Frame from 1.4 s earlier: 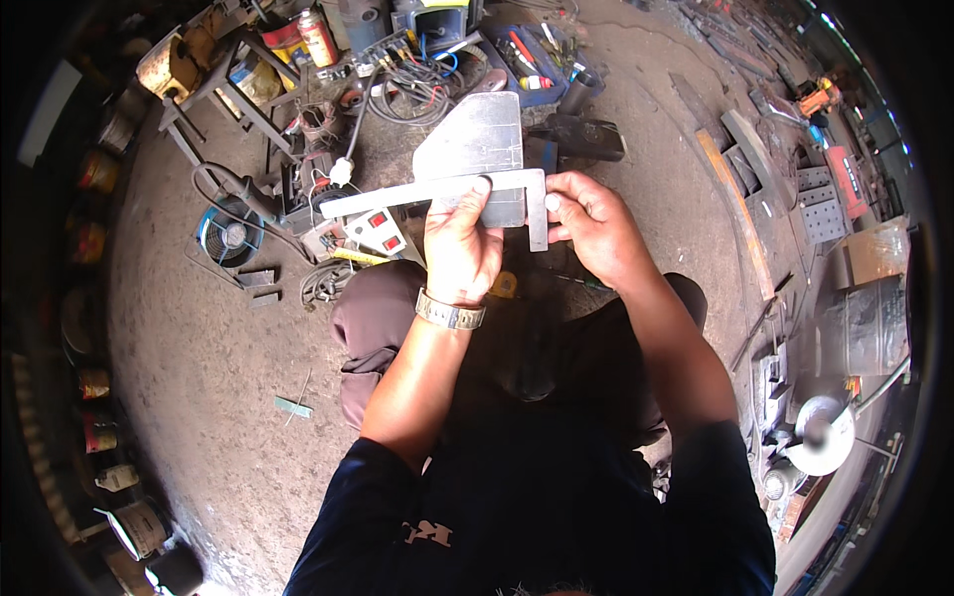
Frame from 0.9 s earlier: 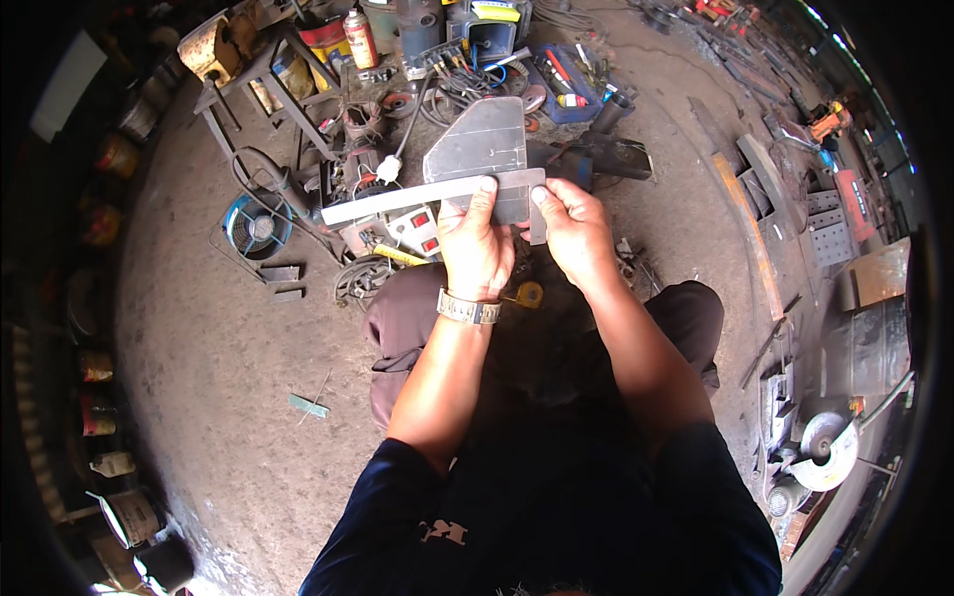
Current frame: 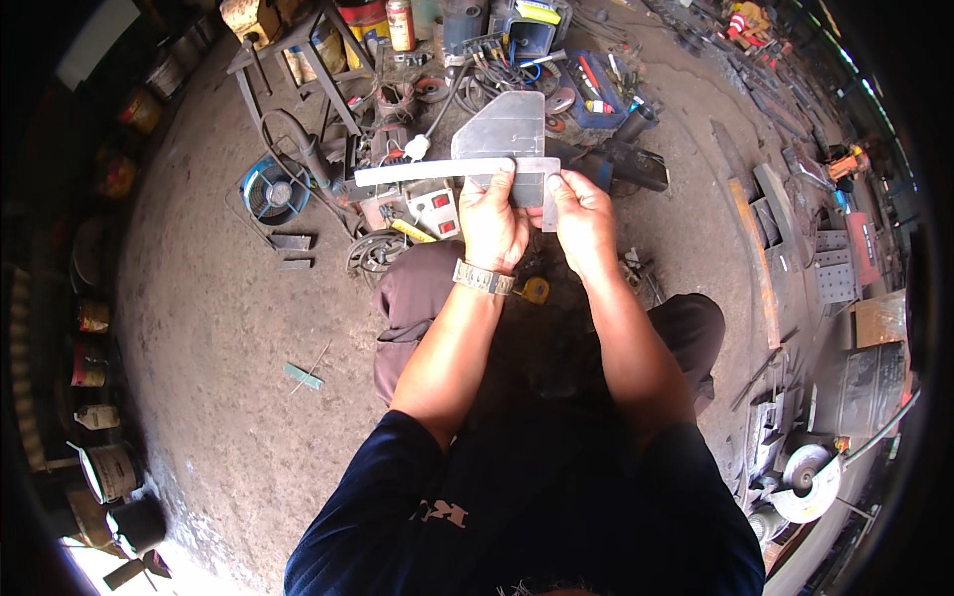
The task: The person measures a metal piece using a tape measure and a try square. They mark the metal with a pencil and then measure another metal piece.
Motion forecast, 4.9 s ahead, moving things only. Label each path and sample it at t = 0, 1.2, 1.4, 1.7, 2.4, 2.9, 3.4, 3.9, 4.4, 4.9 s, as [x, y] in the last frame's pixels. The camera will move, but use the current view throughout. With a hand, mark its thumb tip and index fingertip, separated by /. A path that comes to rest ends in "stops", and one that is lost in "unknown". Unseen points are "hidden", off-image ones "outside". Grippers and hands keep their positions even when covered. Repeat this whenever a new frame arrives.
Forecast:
right hand: [551, 176]/[536, 176] [554, 179]/[539, 178] [554, 181]/[539, 177] [554, 180]/[539, 175] [540, 202]/[527, 202] [543, 204]/[535, 204] [550, 202]/[539, 195] [551, 202]/[543, 192] [552, 225]/[545, 202] [557, 217]/[556, 199]

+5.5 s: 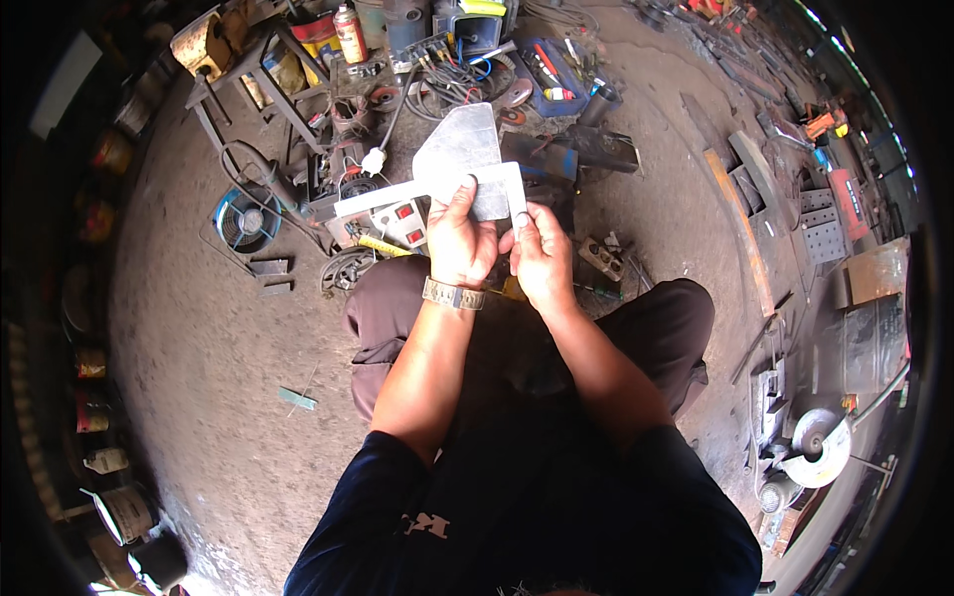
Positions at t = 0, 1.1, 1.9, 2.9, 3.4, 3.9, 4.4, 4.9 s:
gray angular metal plate: [464, 156] [471, 159] [471, 160] [471, 160] [471, 162] [484, 163] [490, 165] [497, 160]
L-shaped steel try square: [434, 183] [438, 186] [439, 185] [438, 184] [437, 185] [445, 182] [450, 184] [454, 180]
small white marking chalk: hidden hidden hidden hidden hidden hidden [588, 226] [513, 174]
left hand: [467, 182]/[463, 167] [476, 185]/[469, 168] [478, 183]/[469, 168] [478, 182]/[465, 168] [481, 184]/[469, 169] [489, 185]/[473, 166] [496, 187]/[482, 166] [503, 188]/[491, 163]
right hand: [521, 215]/[510, 209] [530, 221]/[515, 207] [532, 221]/[517, 207] [527, 224]/[511, 213] [527, 227]/[512, 216] [532, 224]/[519, 217] [581, 231]/[579, 215] [524, 181]/[517, 169]

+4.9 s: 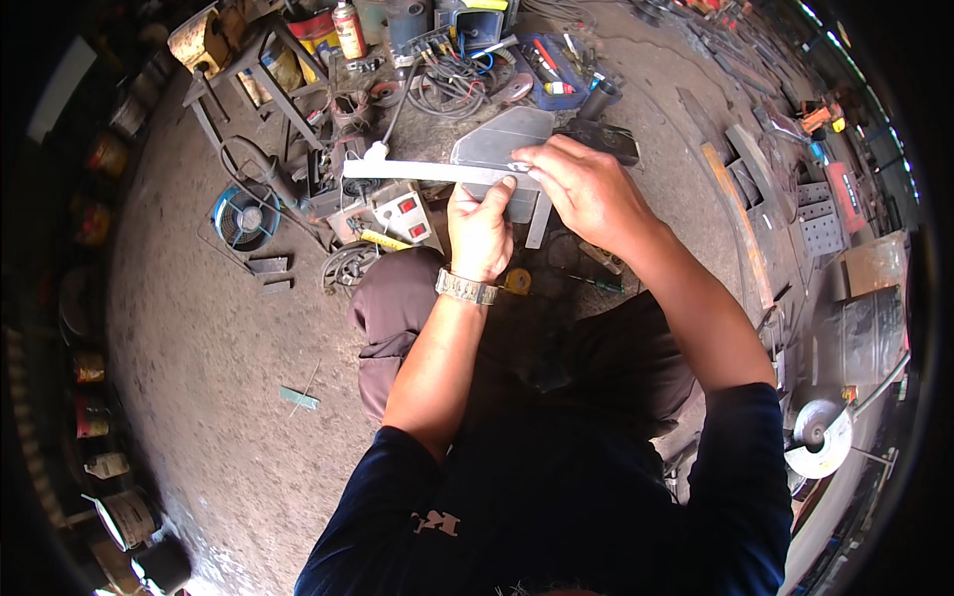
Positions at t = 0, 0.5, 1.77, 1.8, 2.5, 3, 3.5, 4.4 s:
gray angular metal plate: [502, 152] [478, 149] [492, 161] [490, 161] [487, 155] [488, 153] [527, 224] [587, 226]
L-shaped steel try square: [459, 173] [460, 173] [455, 180] [454, 180] [452, 172] [454, 171] [588, 134] [647, 262]
small white marking chalk: [520, 165] [483, 164] [565, 196] [557, 201] hidden hidden [626, 183] hidden
left hand: [508, 180]/[496, 155] [510, 182]/[497, 159] [498, 180]/[484, 161] [496, 180]/[484, 161] [494, 175]/[480, 158] [496, 177]/[481, 158] [461, 178]/[500, 198] [567, 240]/[583, 217]
right hand: [532, 172]/[524, 160] [509, 167]/[492, 158] [579, 188]/[567, 183] [570, 193]/[558, 190] [540, 190]/[536, 193] [544, 189]/[538, 188] [639, 175]/[629, 179] [623, 236]/[611, 234]

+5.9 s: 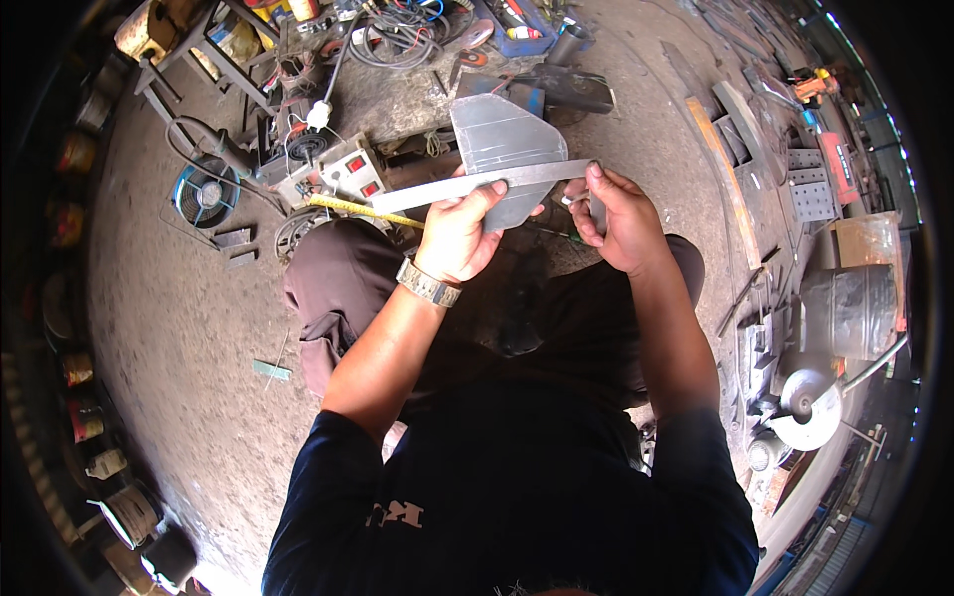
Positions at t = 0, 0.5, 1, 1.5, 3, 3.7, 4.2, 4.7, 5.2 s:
gray angular metal plate: [507, 153] [505, 152] [503, 152] [501, 151] [502, 153] [493, 146] stops
L-shaped steel try square: [495, 179] [492, 179] [490, 178] [488, 178] [491, 178] [470, 182] [470, 183] [477, 178] [476, 175]
small white marking chalk: [566, 200] [562, 197] [559, 197] [560, 195] [617, 146] hidden hidden [516, 163] [533, 158]
right hand: [596, 163]/[572, 187] [591, 165]/[568, 181] [590, 161]/[566, 183] [588, 161]/[565, 180] [618, 148]/[609, 144] [517, 174]/[509, 162] [509, 176]/[498, 164] [538, 170]/[528, 158] [549, 164]/[539, 153]

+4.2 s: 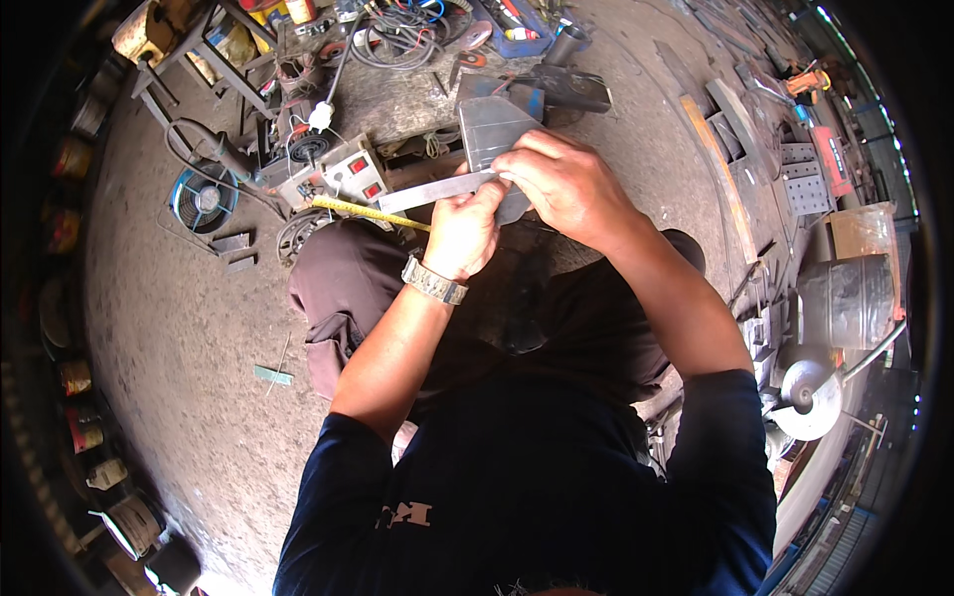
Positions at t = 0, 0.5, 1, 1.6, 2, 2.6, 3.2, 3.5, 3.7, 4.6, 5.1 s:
gray angular metal plate: [493, 142] [501, 148] [501, 147] [502, 148] [503, 145] [494, 141] [447, 146] [425, 147] [427, 137] [429, 123] [429, 123]
L-shaped steel try square: [477, 182] [484, 177] [484, 174] [492, 172] [491, 173] [475, 178] [584, 126] [568, 127] [564, 129] [563, 142] [596, 129]
small white marking chalk: hidden [524, 161] [540, 157] [579, 121] hidden hidden hidden hidden hidden hidden hidden
left hand: [502, 181]/[500, 155] [502, 177]/[508, 150] [500, 176]/[503, 149] [498, 176]/[500, 150] [493, 177]/[492, 147] [491, 174]/[481, 146] [376, 165]/[427, 132] [363, 168]/[412, 138] [371, 160]/[413, 129] [393, 155]/[416, 135] [431, 151]/[425, 145]
right hand: [518, 174]/[506, 163] [545, 169]/[535, 157] [556, 163]/[546, 151] [603, 136]/[593, 121] [595, 163]/[580, 162] [567, 160]/[557, 166] [640, 180]/[619, 180] [629, 176]/[609, 177] [627, 175]/[609, 176] [626, 176]/[611, 180] [672, 155]/[657, 161]

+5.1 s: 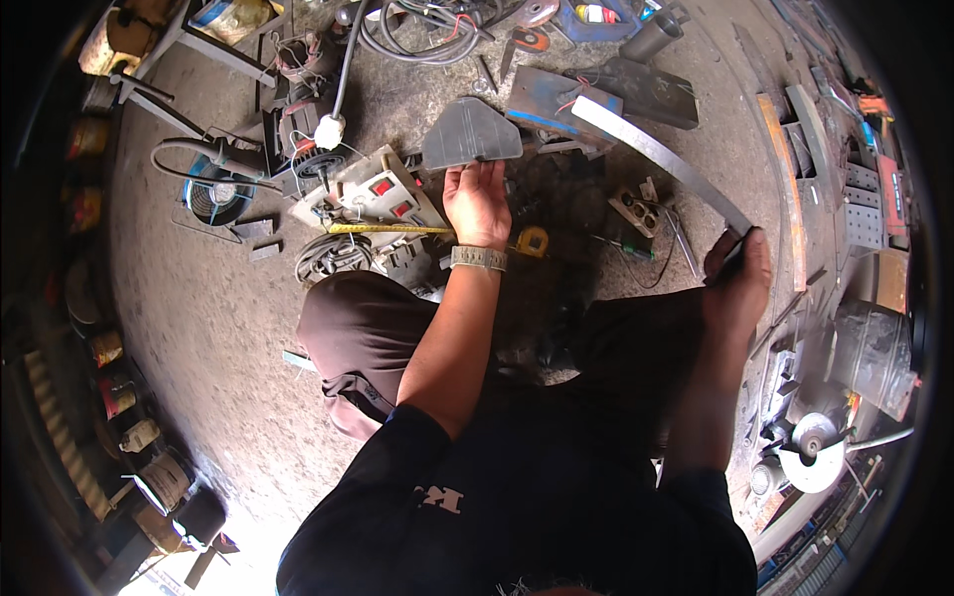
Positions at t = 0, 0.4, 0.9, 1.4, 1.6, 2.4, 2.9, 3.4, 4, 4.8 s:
L-shaped steel try square: [680, 168] [737, 133] [739, 136] [745, 148] [752, 158] [754, 156] [766, 156] [766, 153] [764, 154] [750, 141]
left hand: [473, 158]/[466, 149] [473, 157]/[466, 153] [459, 158]/[464, 144] [451, 150]/[464, 132] [450, 150]/[462, 132] [450, 157]/[464, 145] [468, 168]/[474, 164] [467, 167]/[476, 164] [465, 167]/[475, 167] [506, 176]/[515, 175]
right hand: [761, 230]/[742, 231] [789, 214]/[773, 209] [787, 213]/[772, 212] [782, 221]/[771, 219] [784, 229]/[772, 226] [791, 229]/[778, 225] [796, 234]/[783, 231] [799, 232]/[786, 229] [797, 230]/[784, 227] [794, 213]/[780, 209]

